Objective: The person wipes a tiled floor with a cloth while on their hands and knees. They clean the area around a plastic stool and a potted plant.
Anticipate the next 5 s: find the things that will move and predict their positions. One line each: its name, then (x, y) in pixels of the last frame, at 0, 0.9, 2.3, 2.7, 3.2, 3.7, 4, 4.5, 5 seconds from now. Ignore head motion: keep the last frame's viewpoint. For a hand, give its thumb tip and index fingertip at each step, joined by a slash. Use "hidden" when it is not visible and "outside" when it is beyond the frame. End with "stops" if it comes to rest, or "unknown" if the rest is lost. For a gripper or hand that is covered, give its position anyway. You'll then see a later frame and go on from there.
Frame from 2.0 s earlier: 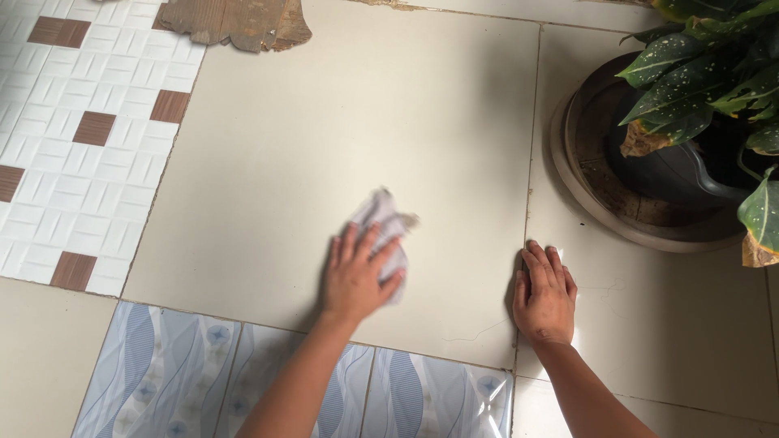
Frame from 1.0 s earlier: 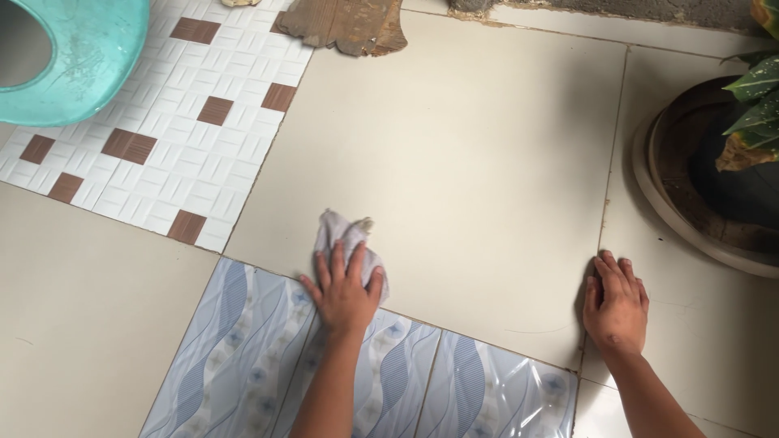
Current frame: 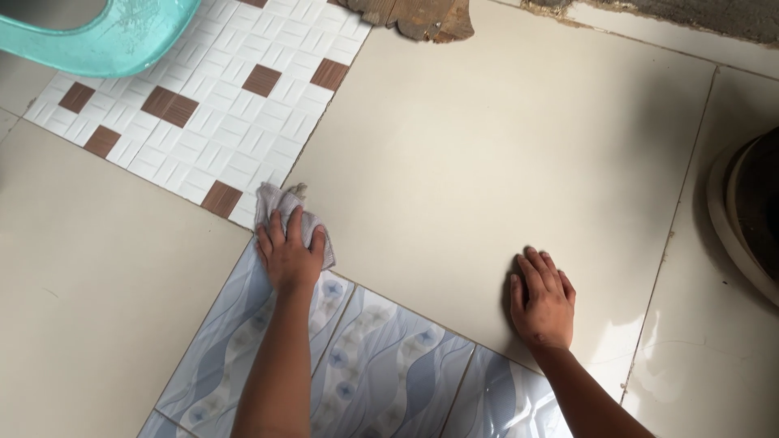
light gray cleaning cloth: (290, 223) (399, 165) (439, 173) (448, 180) (449, 177) (449, 177) (445, 177) (429, 160) (463, 222)
left hand: (323, 230)/(299, 207) (435, 180)/(419, 155) (464, 200)/(459, 170) (473, 204)/(467, 171) (474, 202)/(469, 171) (469, 204)/(467, 173) (464, 201)/(458, 171) (452, 185)/(443, 149) (471, 250)/(476, 209)
right hand: (516, 278)/(520, 257) (519, 277)/(519, 260) (528, 279)/(540, 258) stops

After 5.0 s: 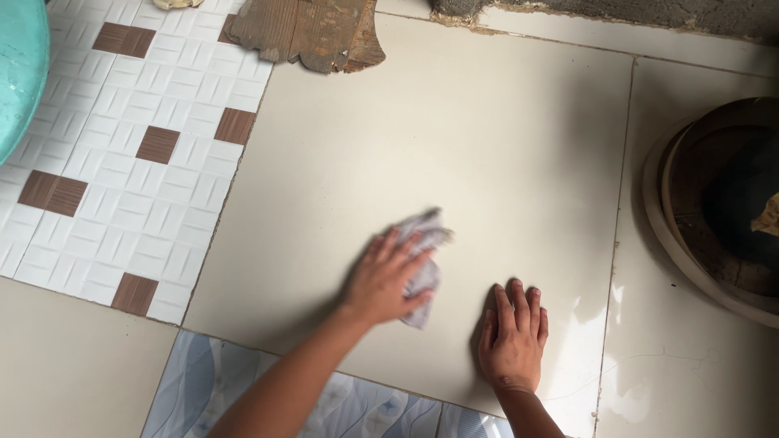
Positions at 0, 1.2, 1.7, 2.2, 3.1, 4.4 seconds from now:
light gray cleaning cloth: (416, 260) (461, 254) (442, 231) (489, 280) (591, 231) (713, 410)
left hand: (429, 290)/(428, 244) (475, 296)/(482, 257) (469, 259)/(459, 221) (448, 273)/(435, 238) (471, 299)/(466, 262) (453, 287)/(462, 257)
right hand: (491, 314)/(500, 287) (497, 309)/(508, 282) (496, 310)/(513, 281) (452, 319)/(463, 275) (552, 260)/(557, 229) (660, 370)/(714, 369)

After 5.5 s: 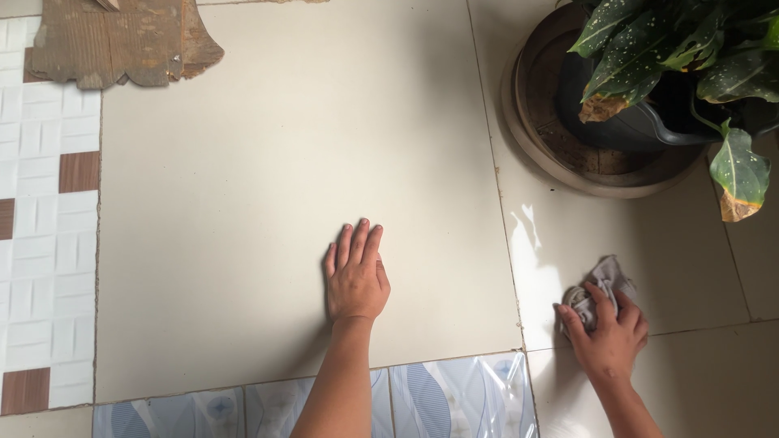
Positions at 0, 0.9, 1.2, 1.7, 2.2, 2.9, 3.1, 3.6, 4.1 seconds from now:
light gray cleaning cloth: (599, 296) (593, 296) (591, 304) (623, 281) (486, 254) (479, 211) (426, 225) (433, 236) (408, 247)
right hand: (551, 313)/(579, 286) (546, 318)/(577, 287) (547, 325)/(578, 297) (587, 287)/(621, 264) (463, 288)/(478, 245) (451, 236)/(473, 200) (421, 269)/(413, 228) (424, 288)/(412, 246) (411, 281)/(396, 255)

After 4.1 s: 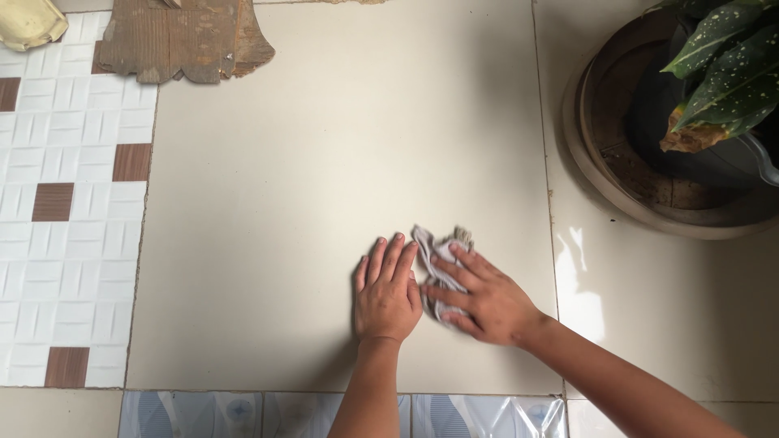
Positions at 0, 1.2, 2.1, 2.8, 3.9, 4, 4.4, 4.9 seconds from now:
light gray cleaning cloth: (443, 270) (440, 217) (504, 122) (480, 106) (485, 147) (502, 121) (498, 195) (565, 247)
left hand: (409, 276)/(412, 244) (410, 277)/(398, 234) (413, 275)/(400, 234) (415, 276)/(402, 235) (413, 273)/(398, 230) (412, 271)/(398, 229) (407, 272)/(394, 232) (404, 271)/(391, 230)
right hand: (443, 308)/(429, 277) (430, 266)/(416, 235) (472, 138)/(476, 114) (444, 131)/(446, 106) (474, 182)/(465, 152) (477, 149)/(476, 120) (483, 235)/(479, 203) (542, 274)/(548, 245)

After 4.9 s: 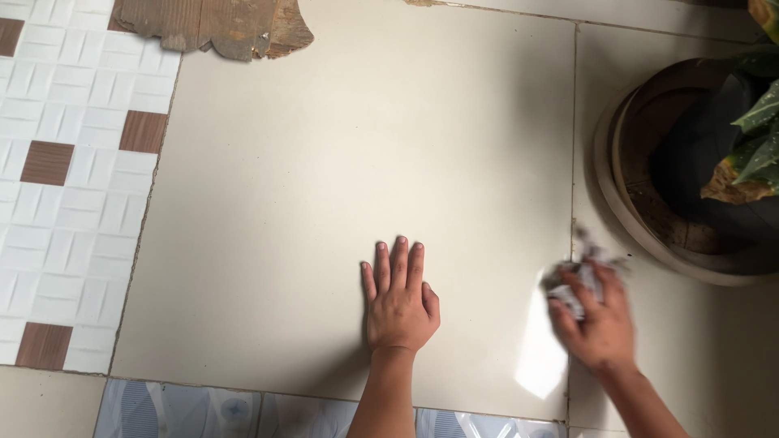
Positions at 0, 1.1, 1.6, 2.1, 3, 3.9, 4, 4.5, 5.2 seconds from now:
light gray cleaning cloth: (582, 282) (428, 326) (375, 285) (395, 310) (303, 345) (234, 340) (190, 344) (342, 378) (371, 347)
left hand: (423, 287)/(416, 243) (448, 343)/(451, 300) (424, 308)/(390, 261) (419, 333)/(414, 290) (322, 367)/(313, 330) (263, 356)/(227, 316) (222, 351)/(175, 322) (369, 410)/(349, 353) (390, 388)/(392, 340)
right hand: (555, 306)/(564, 278) (532, 307)/(547, 282) (505, 305)/(517, 288) (491, 308)/(512, 285) (413, 353)/(427, 302) (397, 364)/(434, 298) (398, 368)/(435, 300) (389, 334)/(414, 283) (406, 334)/(409, 293)

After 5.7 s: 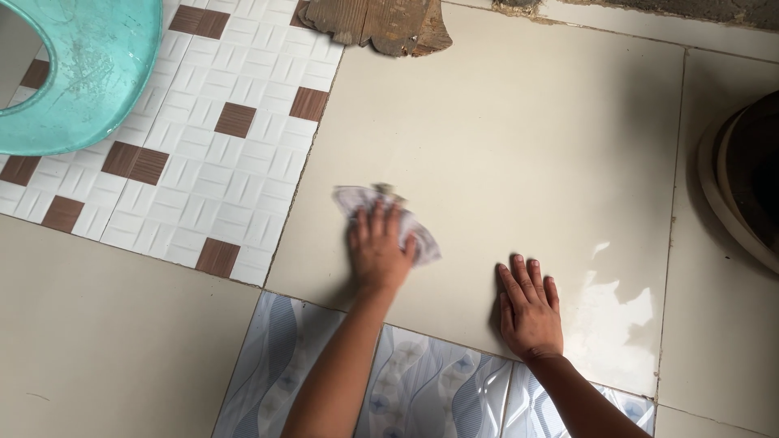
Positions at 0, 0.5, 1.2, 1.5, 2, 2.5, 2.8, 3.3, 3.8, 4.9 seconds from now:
light gray cleaning cloth: (385, 221) (374, 199) (360, 184) (421, 156) (410, 176) (400, 228) (442, 264) (475, 274) (497, 272) (602, 305)
left hand: (412, 236)/(394, 204) (396, 212)/(381, 179) (380, 199)/(372, 166) (446, 170)/(436, 142) (437, 199)/(427, 168) (426, 263)/(421, 227) (485, 333)/(460, 257) (521, 313)/(491, 253) (516, 281)/(501, 238) (426, 357)/(428, 263)
right hand: (505, 296)/(502, 264) (506, 297)/(505, 265) (503, 296)/(504, 266) (504, 299)/(503, 267) (501, 300)/(501, 268) (503, 299)/(503, 268) (505, 295)/(506, 266) (516, 267)/(516, 254) (513, 298)/(530, 256) (564, 300)/(596, 271)

